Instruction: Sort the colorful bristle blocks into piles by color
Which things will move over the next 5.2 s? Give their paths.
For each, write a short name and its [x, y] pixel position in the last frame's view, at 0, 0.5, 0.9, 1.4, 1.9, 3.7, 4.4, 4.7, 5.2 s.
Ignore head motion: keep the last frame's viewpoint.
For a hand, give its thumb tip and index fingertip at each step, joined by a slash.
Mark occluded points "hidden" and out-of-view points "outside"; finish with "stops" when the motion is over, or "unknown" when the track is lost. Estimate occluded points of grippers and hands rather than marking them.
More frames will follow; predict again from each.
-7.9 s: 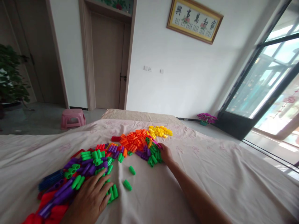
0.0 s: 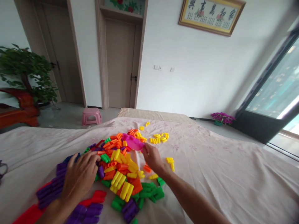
pink paw-shaped plastic scoop: [133, 142] [166, 131] [144, 140] [153, 120] [141, 124] [148, 151] [134, 146] [134, 143] [143, 154]
pile of colorful plastic blocks: [114, 173] [115, 164] [117, 166] [114, 161] [115, 162] [114, 173] [113, 178] stops
left hand: [95, 163]/[100, 159] [102, 165]/[105, 158] [102, 164]/[105, 158] [102, 164]/[105, 157] [102, 163]/[105, 157] [87, 171]/[86, 155] [111, 160]/[114, 144] [93, 170]/[95, 151] outside/[90, 185]
right hand: [144, 147]/[142, 149] [172, 135]/[169, 134] [150, 144]/[147, 144] [159, 124]/[157, 123] [149, 126]/[146, 126] [154, 158]/[153, 158] [139, 155]/[139, 158] [143, 151]/[143, 151] unknown

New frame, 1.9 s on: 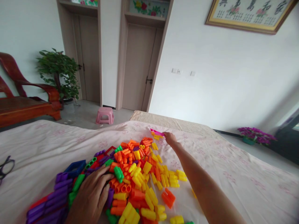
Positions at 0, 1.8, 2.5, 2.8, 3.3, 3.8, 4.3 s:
pink paw-shaped plastic scoop: [157, 133] [168, 176] [152, 168] [153, 164] [164, 184] [176, 205] [163, 181]
pile of colorful plastic blocks: [124, 180] [122, 203] [121, 220] [119, 221] [121, 217] [131, 211] [130, 212]
left hand: [108, 186]/[113, 176] [89, 195]/[91, 168] [120, 187]/[126, 161] [94, 202]/[102, 169] outside outside/[134, 202] [125, 212]/[123, 184]
right hand: [166, 136]/[162, 136] [177, 189]/[176, 189] [158, 184]/[159, 189] [167, 180]/[165, 179] unknown

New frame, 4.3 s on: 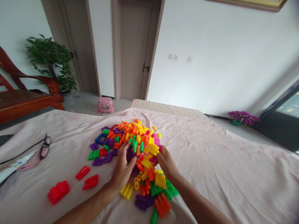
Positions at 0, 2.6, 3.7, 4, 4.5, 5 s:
pink paw-shaped plastic scoop: [156, 141] [160, 146] [157, 137] [168, 159] [156, 148] [160, 140]
pile of colorful plastic blocks: [136, 156] [133, 162] [128, 160] [129, 158] [126, 152] [129, 153]
left hand: [134, 155]/[131, 143] [115, 189]/[111, 161] [145, 203]/[146, 171] [157, 199]/[161, 187] [143, 151]/[147, 144] [121, 137]/[121, 133]
right hand: [155, 151]/[155, 152] [164, 155]/[164, 155] [164, 144]/[163, 142] [176, 165]/[175, 164] [160, 154]/[158, 153] [165, 146]/[164, 144]

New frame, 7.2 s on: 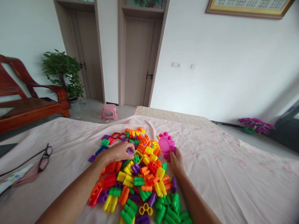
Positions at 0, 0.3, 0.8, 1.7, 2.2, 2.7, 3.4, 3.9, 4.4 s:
pink paw-shaped plastic scoop: [166, 144] [166, 144] [165, 143] [165, 143] [165, 143] [166, 143] [166, 143] [161, 145] [160, 147]
blue square frame block: [101, 151] [101, 151] [101, 151] [106, 158] [109, 161] hidden hidden [101, 163] [101, 163]
left hand: [133, 156]/[134, 153] [142, 152]/[146, 146] unknown
right hand: [170, 152]/[169, 152] [170, 152]/[169, 151] [171, 152]/[169, 151] [171, 151]/[169, 151] [171, 152]/[169, 150] [171, 152]/[170, 151] [171, 153]/[170, 153] [168, 154]/[167, 152] [166, 157]/[165, 156]

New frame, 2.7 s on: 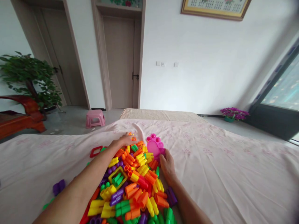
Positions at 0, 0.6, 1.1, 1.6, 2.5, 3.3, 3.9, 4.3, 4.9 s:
pink paw-shaped plastic scoop: [155, 146] [155, 147] [149, 149] [148, 153] [129, 150] [162, 176] [145, 155] [156, 154] [183, 209]
pile of colorful plastic blocks: [122, 190] [122, 196] [125, 193] [128, 191] [125, 200] [128, 190] [129, 187] [122, 192] [116, 179]
right hand: [161, 155]/[159, 155] [161, 156]/[160, 157] [158, 159]/[156, 157] [156, 163]/[155, 162] [142, 156]/[138, 154] [172, 190]/[170, 188] [150, 167]/[148, 165] [166, 164]/[163, 159] [194, 219]/[191, 218]

